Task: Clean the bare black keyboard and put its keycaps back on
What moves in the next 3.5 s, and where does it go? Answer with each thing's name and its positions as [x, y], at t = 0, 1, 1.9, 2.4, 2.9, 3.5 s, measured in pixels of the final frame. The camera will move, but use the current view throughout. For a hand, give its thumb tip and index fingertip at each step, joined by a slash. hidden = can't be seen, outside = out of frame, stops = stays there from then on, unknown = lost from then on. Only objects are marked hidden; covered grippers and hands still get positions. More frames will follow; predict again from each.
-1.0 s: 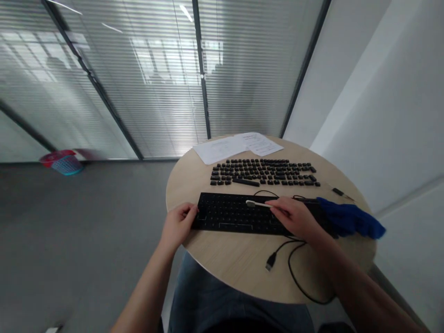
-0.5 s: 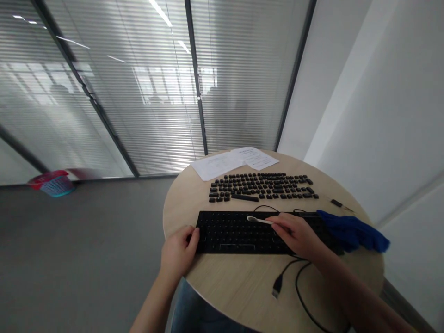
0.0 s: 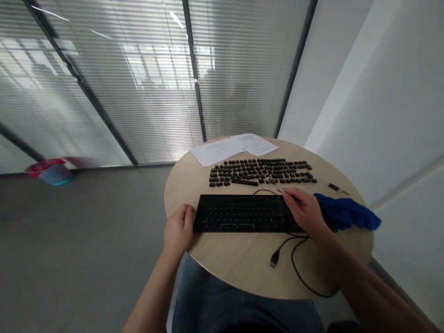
white toothbrush: [282, 191] [280, 196] [250, 240] [257, 238] stops
blue cleaning cloth: [348, 213] [348, 213] [348, 213] [335, 202] [338, 208] [372, 223]
left hand: [191, 209]/[194, 216] [191, 218]/[194, 224] [191, 218]/[195, 223] [238, 227]/[245, 216] [267, 232]/[274, 196] [265, 232]/[280, 198]
right hand: [285, 195]/[279, 194] [282, 199]/[277, 199] [266, 244]/[255, 240] [329, 207]/[318, 198] [350, 218]/[339, 204] [380, 225]/[382, 217]

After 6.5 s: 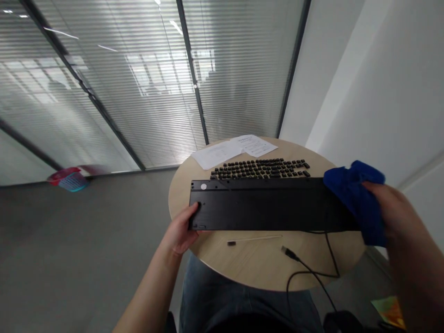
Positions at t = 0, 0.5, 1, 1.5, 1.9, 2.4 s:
black keyboard without keycaps: [271, 205] [263, 204] [275, 205] [253, 204] [268, 201] [282, 207]
blue cleaning cloth: [359, 196] [314, 191] [224, 196] [328, 190] [291, 189] [211, 205]
left hand: [199, 206]/[204, 202] [197, 205]/[202, 202] [201, 206]/[206, 197] [196, 204]/[197, 194] [201, 204]/[206, 200] [202, 204]/[209, 200]
right hand: [357, 184]/[354, 188] [314, 195]/[311, 175] [228, 200]/[222, 193] [331, 183]/[325, 165] [294, 192]/[289, 174] [212, 204]/[206, 203]

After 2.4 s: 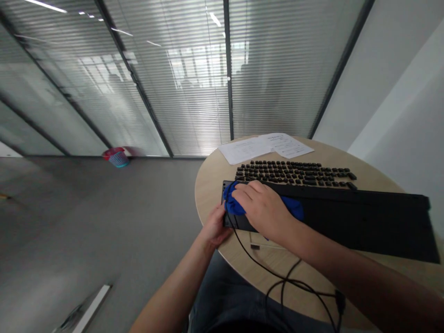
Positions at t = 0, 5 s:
black keyboard without keycaps: [316, 217] [434, 165]
blue cleaning cloth: [239, 201] [393, 235]
right hand: [241, 199]/[234, 198] outside/[405, 132]

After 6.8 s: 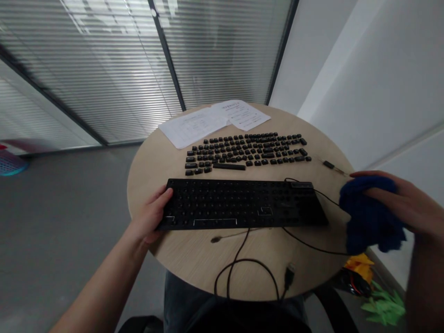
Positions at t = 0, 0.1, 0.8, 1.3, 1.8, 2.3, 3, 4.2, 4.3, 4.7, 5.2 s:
blue cleaning cloth: [369, 216] [362, 215] [326, 194] [259, 197] [293, 189] [231, 189] [221, 195] [192, 199] [190, 200] [192, 203] [195, 202]
left hand: [176, 191]/[180, 184] [176, 191]/[178, 183] [186, 192]/[178, 181] [195, 204]/[190, 182] [194, 205]/[190, 181] [182, 233]/[176, 188] [185, 230]/[179, 191] [189, 237]/[181, 194] stops
right hand: [360, 188]/[351, 179] [349, 192]/[342, 181] [312, 184]/[309, 178] [267, 204]/[252, 185] [313, 198]/[294, 188] [233, 185]/[220, 172] [223, 195]/[224, 195] [202, 198]/[186, 193] [201, 199]/[188, 195] [200, 202]/[188, 197] [205, 201]/[193, 199]

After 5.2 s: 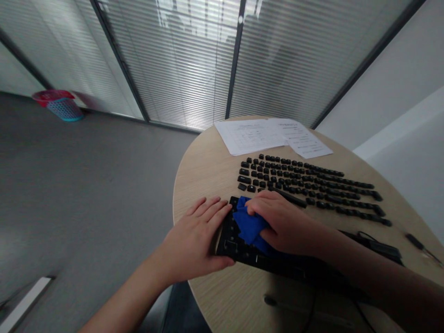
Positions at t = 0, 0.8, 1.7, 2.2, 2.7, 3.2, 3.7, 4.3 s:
blue cleaning cloth: [250, 225] [319, 245] [433, 282] outside [443, 330] outside [325, 325] outside
left hand: [231, 265]/[233, 207] [232, 258]/[232, 206] [212, 233]/[224, 199] outside outside [264, 309]/[299, 303] outside outside
right hand: [264, 229]/[249, 221] [347, 259]/[330, 250] unknown

